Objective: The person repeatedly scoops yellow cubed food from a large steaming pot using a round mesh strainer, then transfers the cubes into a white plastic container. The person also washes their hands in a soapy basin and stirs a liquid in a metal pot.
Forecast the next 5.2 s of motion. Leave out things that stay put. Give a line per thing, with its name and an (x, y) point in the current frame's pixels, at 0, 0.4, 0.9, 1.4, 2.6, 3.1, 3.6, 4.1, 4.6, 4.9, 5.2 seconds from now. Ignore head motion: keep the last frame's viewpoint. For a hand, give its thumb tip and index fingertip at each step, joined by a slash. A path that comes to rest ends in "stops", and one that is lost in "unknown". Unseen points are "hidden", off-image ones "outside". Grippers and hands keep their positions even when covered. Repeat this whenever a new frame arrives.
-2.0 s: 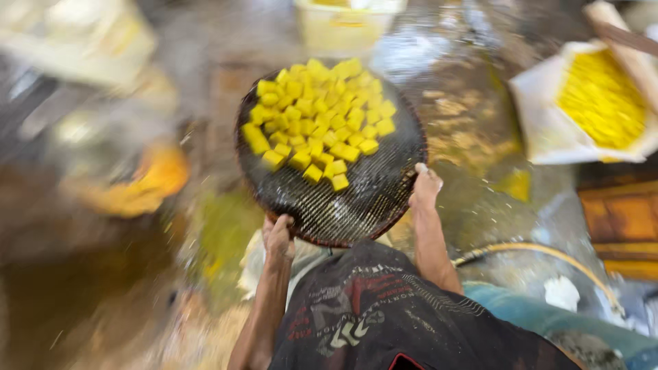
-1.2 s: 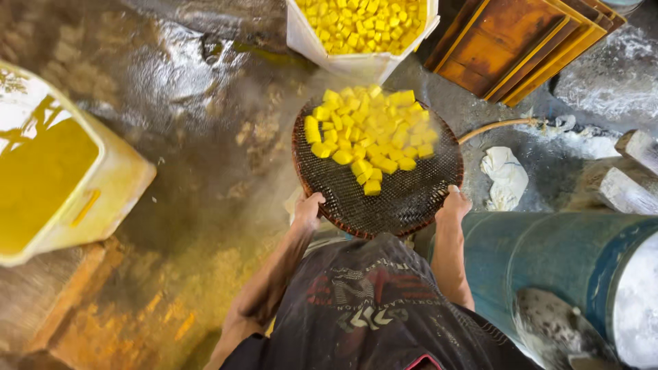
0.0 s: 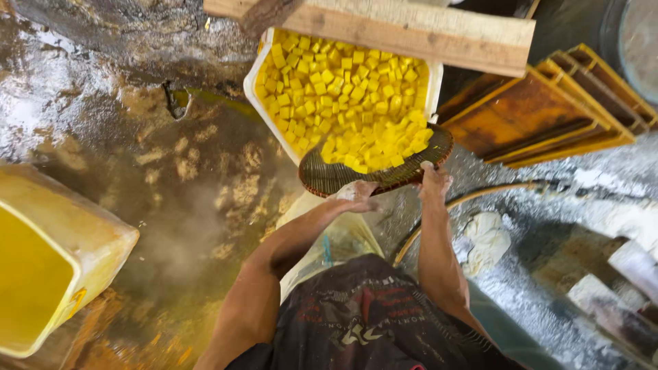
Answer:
round woven strainer: (376, 164) (372, 110) (334, 48) outside outside outside outside outside outside outside outside
left hand: (383, 211)/(377, 187) (356, 111)/(355, 98) (287, 110)/(294, 91) (202, 351)/(193, 344) outside outside outside outside outside outside outside
right hand: (424, 162)/(438, 170) (420, 110)/(414, 113) (361, 138)/(351, 135) (153, 332)/(146, 300) outside outside outside outside outside outside outside

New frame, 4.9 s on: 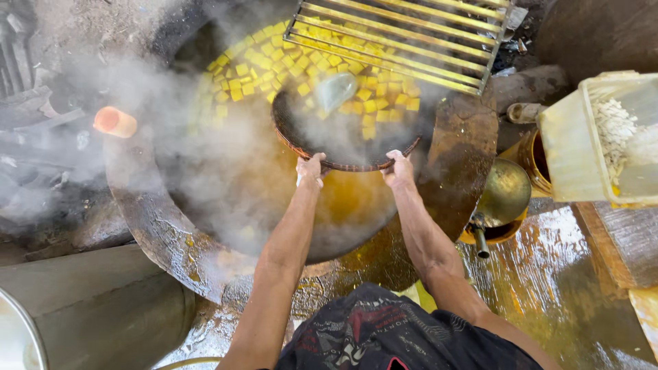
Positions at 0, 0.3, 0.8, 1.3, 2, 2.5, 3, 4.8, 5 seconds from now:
round woven strainer: (347, 123) (345, 110) (326, 100) (321, 131) (287, 134) (267, 145) (329, 198) (405, 235) (408, 235)
small translucent plastic pouch: (335, 91) (335, 91) (335, 91) (335, 91) (335, 91) (240, 142) (294, 199) hidden (262, 230)
batch of yellow tofu cubes: (324, 74) (324, 74) (324, 74) (324, 74) (265, 99) (260, 121) (318, 169) (401, 207) (404, 205)
left hand: (325, 149)/(313, 148) (333, 141)/(327, 144) (328, 132)/(330, 136) (306, 165)/(306, 170) (278, 173)/(271, 183) (264, 197)/(256, 191) (316, 272)/(312, 266) unknown
right hand: (387, 147)/(395, 142) (391, 121)/(399, 110) (372, 90)/(372, 88) (376, 120)/(381, 95) (341, 84)/(350, 91) (335, 111)/(339, 119) (412, 171)/(411, 172) (484, 287)/(487, 275) (478, 296)/(486, 283)

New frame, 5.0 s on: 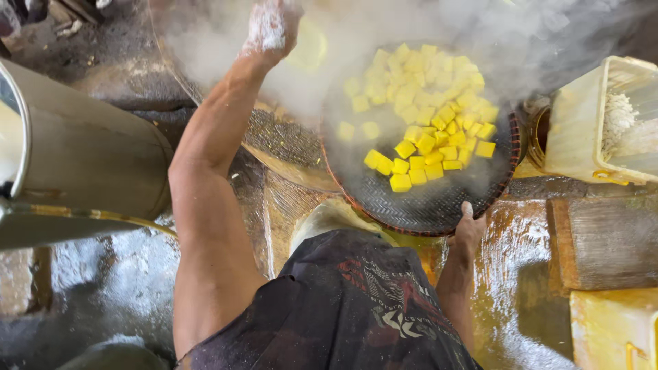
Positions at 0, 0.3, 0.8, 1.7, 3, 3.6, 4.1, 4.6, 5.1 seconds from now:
round woven strainer: (419, 139) (421, 141) (414, 140) outside outside outside outside outside outside
small translucent plastic pouch: (306, 43) (289, 74) hidden hidden hidden hidden hidden hidden hidden
batch of yellow tofu cubes: (424, 113) (424, 115) (423, 117) outside outside outside hidden hidden hidden
left hand: (300, 14)/(296, 7) (301, 36)/(292, 27) (323, 155)/(322, 152) (475, 360)/(480, 361) outside outside outside outside outside
right hand: (465, 204)/(476, 198) (466, 211)/(473, 200) (468, 205)/(465, 206) outside outside outside outside outside outside

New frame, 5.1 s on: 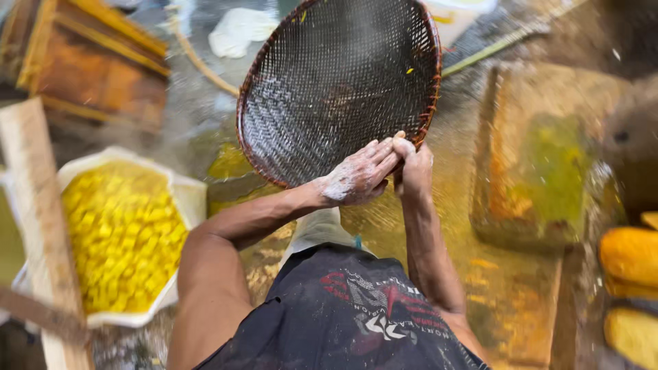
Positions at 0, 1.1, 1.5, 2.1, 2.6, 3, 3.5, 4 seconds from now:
round woven strainer: (338, 90) (656, 31) outside outside outside outside outside outside
left hand: (381, 181)/(398, 149) (607, 139)/(627, 138) outside outside outside outside outside outside
right hand: (395, 139)/(397, 129) (646, 116)/(645, 116) outside outside outside outside outside outside

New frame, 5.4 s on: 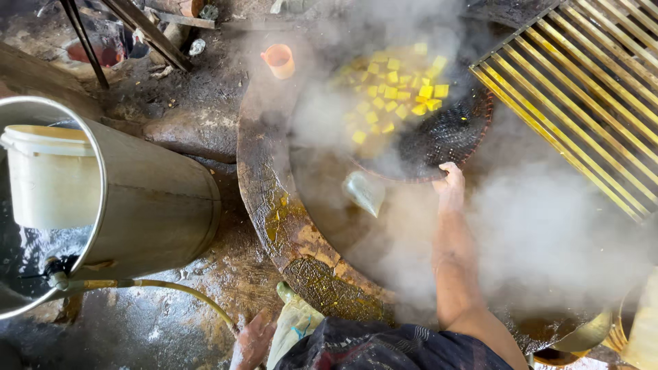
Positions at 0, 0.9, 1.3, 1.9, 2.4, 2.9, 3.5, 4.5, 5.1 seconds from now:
round woven strainer: (419, 118) (393, 153) (381, 161) (387, 142) (390, 145) (395, 178) (210, 336) outside outside
batch of yellow tofu cubes: (393, 90) (372, 126) (354, 137) (362, 122) (368, 112) (368, 153) (176, 334) outside outside
left hand: (275, 323)/(263, 309) (359, 196)/(348, 208) (359, 201)/(353, 208) (359, 183)/(353, 186) (356, 187)/(350, 185) (346, 237)/(343, 226) outside outside outside
right hand: (441, 157)/(441, 151) (438, 192)/(433, 191) (451, 134)/(454, 138) (450, 137)/(451, 143) (456, 150)/(466, 154) (473, 199)/(476, 195) (314, 288)/(316, 277) outside outside

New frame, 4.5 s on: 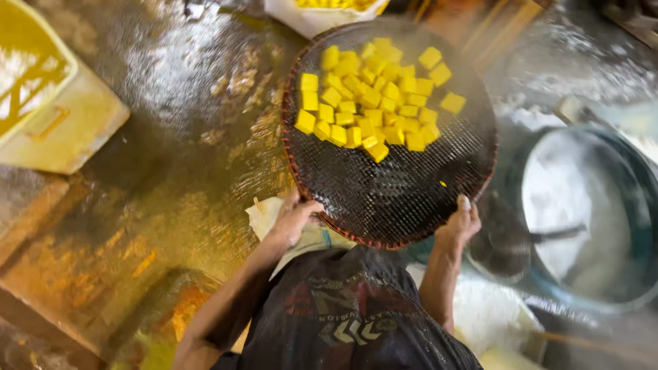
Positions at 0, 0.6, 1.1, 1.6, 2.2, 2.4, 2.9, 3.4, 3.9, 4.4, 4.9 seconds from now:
round woven strainer: (390, 134) (349, 34) outside outside outside outside (302, 167) (157, 354) outside outside outside
batch of yellow tofu cubes: (375, 98) (339, 13) outside hidden hidden hidden hidden hidden hidden hidden hidden
left hand: (320, 206)/(318, 188) (304, 61)/(305, 57) outside outside outside outside (256, 120)/(262, 137) (282, 323)/(284, 321) outside outside outside
right hand: (464, 195)/(466, 189) (404, 48)/(406, 51) outside outside (364, 24)/(365, 30) (344, 44)/(352, 55) (267, 170)/(265, 183) (102, 301)/(95, 313) outside outside outside

